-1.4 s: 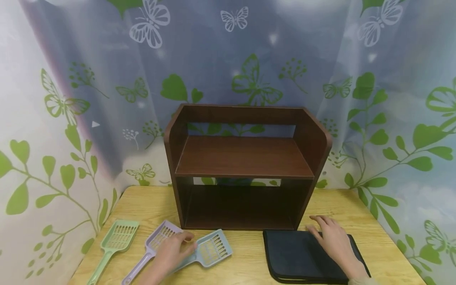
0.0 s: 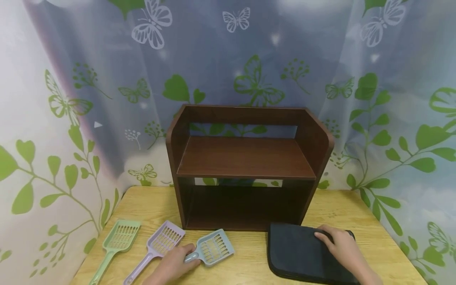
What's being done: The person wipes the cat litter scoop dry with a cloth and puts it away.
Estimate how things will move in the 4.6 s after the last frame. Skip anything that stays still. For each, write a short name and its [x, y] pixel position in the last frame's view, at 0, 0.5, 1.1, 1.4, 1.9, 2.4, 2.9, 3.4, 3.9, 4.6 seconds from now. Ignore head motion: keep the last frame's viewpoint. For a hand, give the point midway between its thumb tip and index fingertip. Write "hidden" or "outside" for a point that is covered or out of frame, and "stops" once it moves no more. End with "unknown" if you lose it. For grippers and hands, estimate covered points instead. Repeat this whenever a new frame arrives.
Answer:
light blue litter scoop: [209, 249] [213, 239] [217, 234] [219, 233] [221, 232] [227, 230] [235, 233] [226, 227] [228, 227] [235, 229]
dark gray cloth with yellow underside: [311, 253] [302, 250] [284, 238] [282, 238] [286, 239] [288, 232] [291, 216] [275, 227] [274, 227] [287, 229]
left hand: [201, 254] [207, 243] [209, 238] [211, 237] [213, 237] [218, 234] [226, 236] [227, 232] stops
right hand: [309, 229] [304, 219] [292, 210] [291, 211] [294, 205] [272, 200] [243, 210] [232, 220] [230, 219] [245, 209]

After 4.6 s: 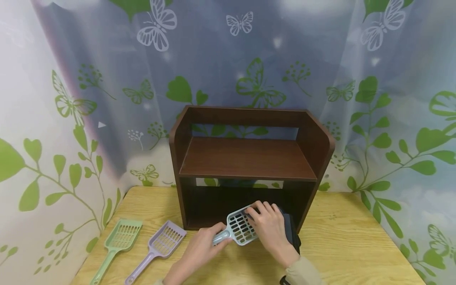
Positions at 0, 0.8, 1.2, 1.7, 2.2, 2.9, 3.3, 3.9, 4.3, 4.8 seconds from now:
light blue litter scoop: [237, 229] [235, 223] [231, 223] [232, 223] [230, 223] [237, 226] [239, 229] [235, 219] [236, 215] [239, 217]
dark gray cloth with yellow underside: [289, 230] [285, 228] [276, 224] [277, 224] [294, 222] [293, 227] [291, 226] [276, 249] [268, 241] [263, 248]
left hand: [231, 231] [232, 228] [231, 227] [225, 226] [223, 227] [231, 229] [232, 230] [227, 223] [227, 221] [230, 221]
right hand: [246, 210] [238, 214] [232, 215] [237, 231] [252, 222] [252, 216] [252, 212] [262, 214] [272, 205] [269, 204]

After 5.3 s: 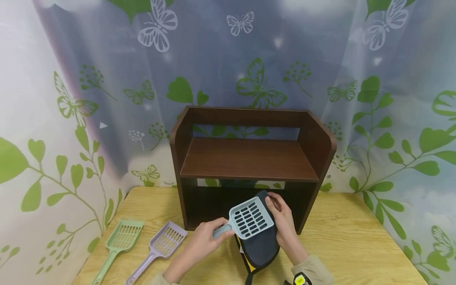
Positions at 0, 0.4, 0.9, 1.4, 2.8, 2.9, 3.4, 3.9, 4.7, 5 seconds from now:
light blue litter scoop: [244, 221] [237, 217] [241, 222] [242, 231] [245, 238] [244, 237] [242, 221] [237, 213] [235, 207] [237, 206]
dark gray cloth with yellow underside: [261, 244] [261, 249] [267, 250] [278, 238] [283, 244] [285, 244] [269, 249] [262, 242] [246, 253] [246, 253]
left hand: [233, 226] [228, 221] [231, 226] [231, 232] [232, 236] [232, 235] [231, 225] [230, 220] [230, 217] [233, 217]
right hand: [264, 193] [266, 204] [269, 205] [265, 199] [251, 211] [255, 209] [263, 205] [267, 203] [245, 215] [246, 216]

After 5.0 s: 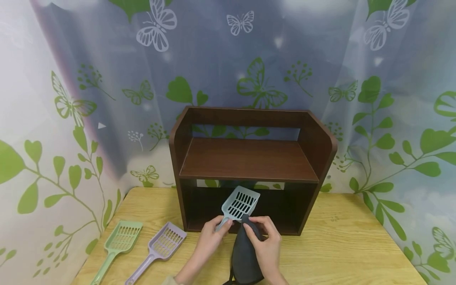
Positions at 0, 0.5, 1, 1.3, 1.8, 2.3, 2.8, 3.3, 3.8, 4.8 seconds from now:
light blue litter scoop: [237, 207] [238, 212] [236, 213] [234, 214] [230, 199] [216, 160] [211, 147] stops
dark gray cloth with yellow underside: [246, 254] [255, 242] [258, 240] [262, 240] [267, 238] [267, 239] [265, 241] stops
left hand: [232, 218] [233, 219] [231, 221] [227, 223] [220, 212] [212, 174] [209, 156] [213, 156] [214, 157] [182, 158]
right hand: [246, 217] [261, 205] [265, 203] [267, 204] [270, 204] [268, 205] stops

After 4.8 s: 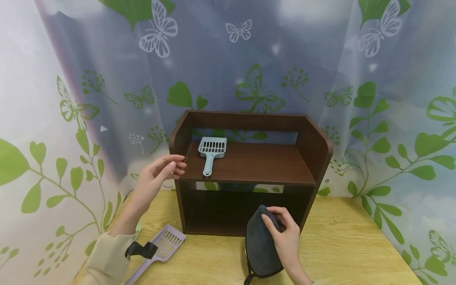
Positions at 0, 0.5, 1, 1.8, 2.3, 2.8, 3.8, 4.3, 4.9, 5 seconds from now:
purple litter scoop: [162, 247] [162, 247] [162, 247] [161, 244] [161, 243] [169, 245] [219, 237] [224, 231] stops
dark gray cloth with yellow underside: [262, 244] [262, 242] [264, 244] [263, 245] [265, 245] [264, 245] [267, 227] [249, 218] [266, 213] [267, 213]
left hand: [182, 160] [156, 185] [157, 225] [157, 255] [156, 250] [162, 255] [213, 241] [225, 234] [231, 231] [231, 232]
right hand: [263, 208] [262, 207] [261, 208] [262, 209] [263, 210] [262, 210] [260, 196] [236, 212] [233, 219] [234, 220]

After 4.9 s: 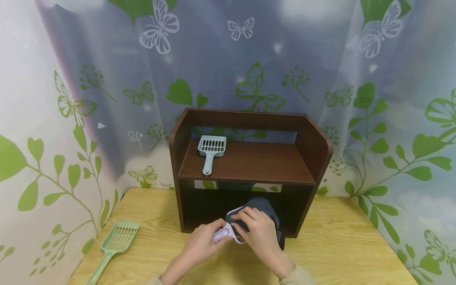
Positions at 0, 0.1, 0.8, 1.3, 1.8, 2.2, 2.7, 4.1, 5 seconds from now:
purple litter scoop: [229, 228] [229, 228] [233, 227] [239, 227] [239, 225] [238, 225] [234, 218] [237, 219] [241, 224]
dark gray cloth with yellow underside: [265, 212] [266, 212] [272, 214] [289, 229] [273, 235] [274, 214] [265, 210] [269, 250] [272, 252]
right hand: [232, 218] [233, 219] [237, 215] [252, 208] [257, 200] [240, 212] [236, 220] [253, 220] [256, 215]

